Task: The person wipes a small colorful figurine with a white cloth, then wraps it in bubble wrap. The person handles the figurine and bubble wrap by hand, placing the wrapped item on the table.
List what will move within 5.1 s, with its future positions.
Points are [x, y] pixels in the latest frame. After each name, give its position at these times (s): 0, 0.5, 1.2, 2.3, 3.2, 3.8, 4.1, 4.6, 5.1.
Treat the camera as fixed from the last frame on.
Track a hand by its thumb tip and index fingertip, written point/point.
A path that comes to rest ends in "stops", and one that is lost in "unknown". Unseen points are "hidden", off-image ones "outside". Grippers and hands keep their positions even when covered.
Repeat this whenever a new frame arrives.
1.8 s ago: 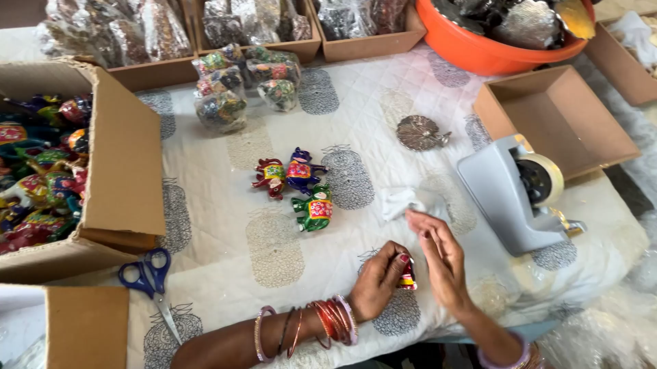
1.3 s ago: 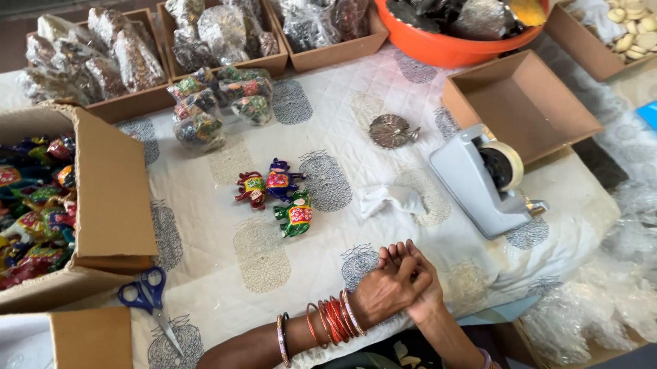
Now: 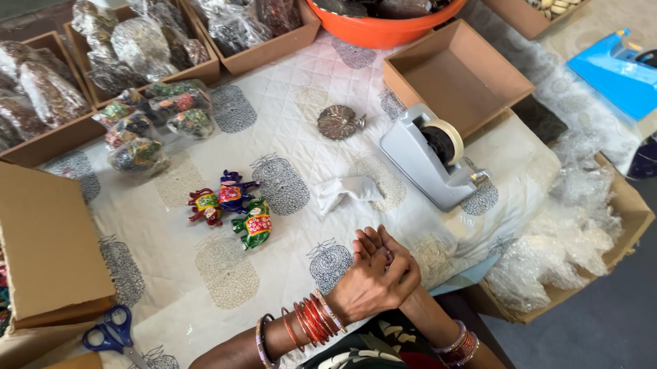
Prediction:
small shiny red packet: hidden hidden hidden [368, 231] [331, 210] [328, 230] [351, 253] [396, 298] hidden
handful of small red candies: hidden [388, 249] hidden [407, 249] hidden hidden hidden hidden hidden
left hand: [390, 263]/[397, 260] [405, 263]/[409, 264] [387, 242]/[382, 234] [361, 213]/[367, 217] [330, 195]/[332, 202] [327, 214]/[328, 199] [345, 220]/[337, 190] [397, 285]/[382, 237] [402, 309]/[419, 286]
right hand: [390, 237]/[371, 235] [388, 228]/[372, 228] [388, 221]/[373, 220] [408, 214]/[394, 214] unknown

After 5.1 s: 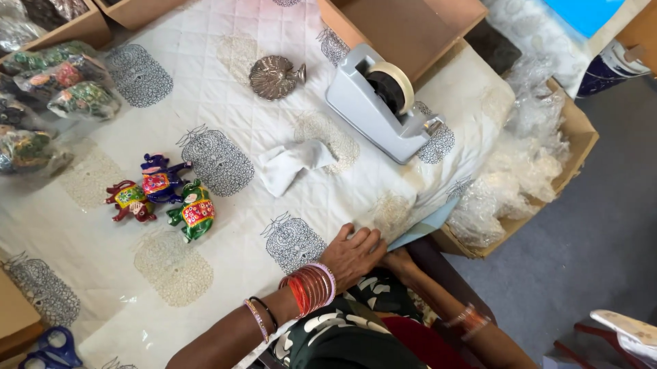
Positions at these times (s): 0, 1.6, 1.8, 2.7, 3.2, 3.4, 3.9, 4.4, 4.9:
green painted elephant figurine: [195, 211] [195, 211] [195, 211] [178, 205] [195, 214] [194, 192] [207, 226] [196, 206] [204, 203]
white wiping cloth: [293, 163] [293, 163] [293, 163] [188, 169] [193, 182] [198, 218] [191, 203] [196, 158] [197, 162]
left hand: [369, 265]/[383, 240] [365, 300]/[373, 256] [372, 316]/[369, 273] [126, 226]/[155, 203] [137, 223]/[154, 199] [152, 220]/[183, 208] [141, 233]/[162, 211] [134, 242]/[150, 206] [151, 233]/[158, 203]
right hand: [374, 256]/[376, 248] [408, 281]/[397, 267] [412, 261]/[398, 245] [164, 218]/[128, 201] [158, 223]/[126, 207] [170, 261]/[137, 260] [166, 251]/[133, 241] [171, 221]/[152, 200] [166, 226]/[149, 189]

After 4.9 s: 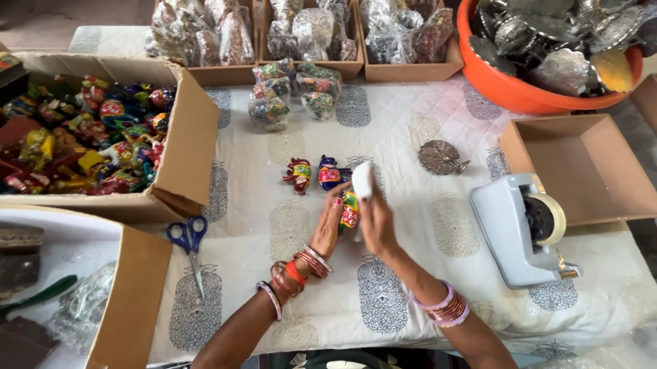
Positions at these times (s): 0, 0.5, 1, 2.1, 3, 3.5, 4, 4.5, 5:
green painted elephant figurine: [350, 209] [334, 212] [328, 218] [341, 215] [342, 213] [339, 206] [336, 199] [332, 192] [340, 196]
white wiping cloth: [362, 180] [342, 185] [334, 200] [348, 183] [351, 181] [342, 191] [343, 191] [341, 198] [355, 189]
left hand: [335, 201]/[346, 186] [313, 196]/[336, 189] [315, 196]/[339, 188] [325, 198]/[340, 190] [331, 197]/[343, 187] [326, 199]/[340, 188] [331, 199]/[339, 183] [336, 199]/[338, 179] [340, 201]/[341, 179]
right hand: [360, 201]/[365, 174] [342, 213]/[338, 189] [340, 220]/[335, 196] [359, 199]/[352, 180] [360, 200]/[355, 180] [338, 223]/[340, 196] [346, 215]/[351, 185] [348, 213]/[356, 180] [361, 203]/[360, 180]

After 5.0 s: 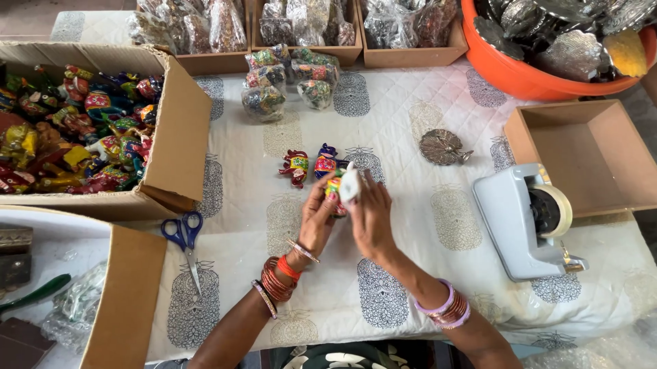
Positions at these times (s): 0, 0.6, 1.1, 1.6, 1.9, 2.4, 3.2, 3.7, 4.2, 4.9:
green painted elephant figurine: [335, 191] [339, 195] [331, 192] [327, 191] [334, 193] [337, 195] [349, 204] [342, 201] [336, 194] [327, 183]
white wiping cloth: [350, 184] [359, 191] [351, 196] [345, 199] [355, 191] [362, 183] [367, 175] [362, 178] [364, 183] [352, 182]
left hand: [334, 196]/[334, 174] [339, 201]/[342, 181] [337, 196]/[329, 176] [332, 193]/[324, 175] [340, 199]/[333, 178] [342, 198]/[336, 178] [339, 200]/[347, 186] [328, 191]/[338, 179] [336, 199]/[328, 174] [335, 197]/[314, 172]
right hand: [356, 199]/[355, 174] [349, 207]/[351, 188] [346, 210]/[346, 190] [343, 214]/[342, 194] [351, 203]/[346, 195] [357, 206]/[353, 194] [362, 189]/[361, 172] [356, 194]/[352, 174] [380, 180]/[376, 179] [349, 202]/[345, 194]

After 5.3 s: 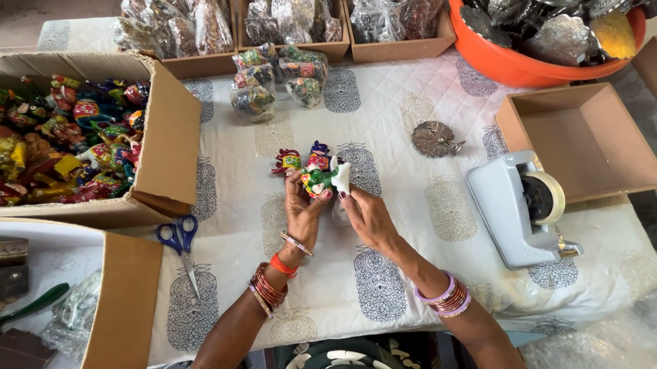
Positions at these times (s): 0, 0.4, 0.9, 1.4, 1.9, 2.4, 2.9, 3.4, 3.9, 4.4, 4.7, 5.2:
green painted elephant figurine: [319, 181] [324, 181] [320, 180] [318, 180] [319, 179] [311, 185] [328, 206] [327, 206] [318, 198] [337, 209] [321, 195] [327, 205]
white wiping cloth: [342, 178] [350, 189] [339, 187] [348, 182] [341, 190] [330, 191] [338, 185] [337, 186] [333, 186] [341, 185] [331, 191] [335, 185]
left hand: [328, 193]/[308, 170] [327, 195]/[309, 169] [326, 193]/[306, 165] [307, 183]/[311, 166] [314, 187]/[315, 169] [292, 182]/[315, 166] [324, 195]/[328, 173] [318, 190]/[332, 171] [306, 186]/[325, 170] [332, 209]/[340, 182] [317, 199]/[322, 171] [327, 207]/[335, 183]
right hand: [343, 198]/[341, 194] [358, 187]/[347, 188] [347, 198]/[342, 188] [354, 196]/[347, 183] [344, 208]/[340, 195] [336, 211]/[330, 193] [352, 202]/[337, 182] [352, 205]/[334, 188] [349, 207]/[330, 188] [355, 201]/[341, 175] [349, 204]/[332, 185] [354, 202]/[339, 179]

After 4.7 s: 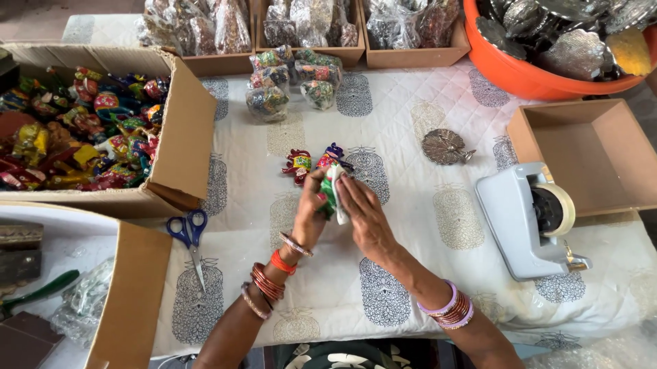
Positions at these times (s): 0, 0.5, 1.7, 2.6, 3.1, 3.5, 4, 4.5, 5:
white wiping cloth: [338, 191] [343, 185] [349, 191] [349, 198] [349, 193] [348, 191] [344, 192] [345, 194] [346, 201]
left hand: [324, 199]/[330, 170] [333, 207]/[342, 183] [321, 194]/[328, 179] [331, 204]/[326, 179] [322, 190]/[326, 177] [321, 190]/[327, 174] [308, 182]/[325, 170] [313, 182]/[333, 171] [307, 185]/[330, 170]
right hand: [356, 205]/[339, 185] [360, 203]/[347, 179] [363, 206]/[351, 174] [365, 215]/[353, 177] [359, 209]/[351, 177] [361, 209]/[351, 174] [357, 208]/[337, 185] [355, 207]/[333, 190] [352, 208]/[339, 194]

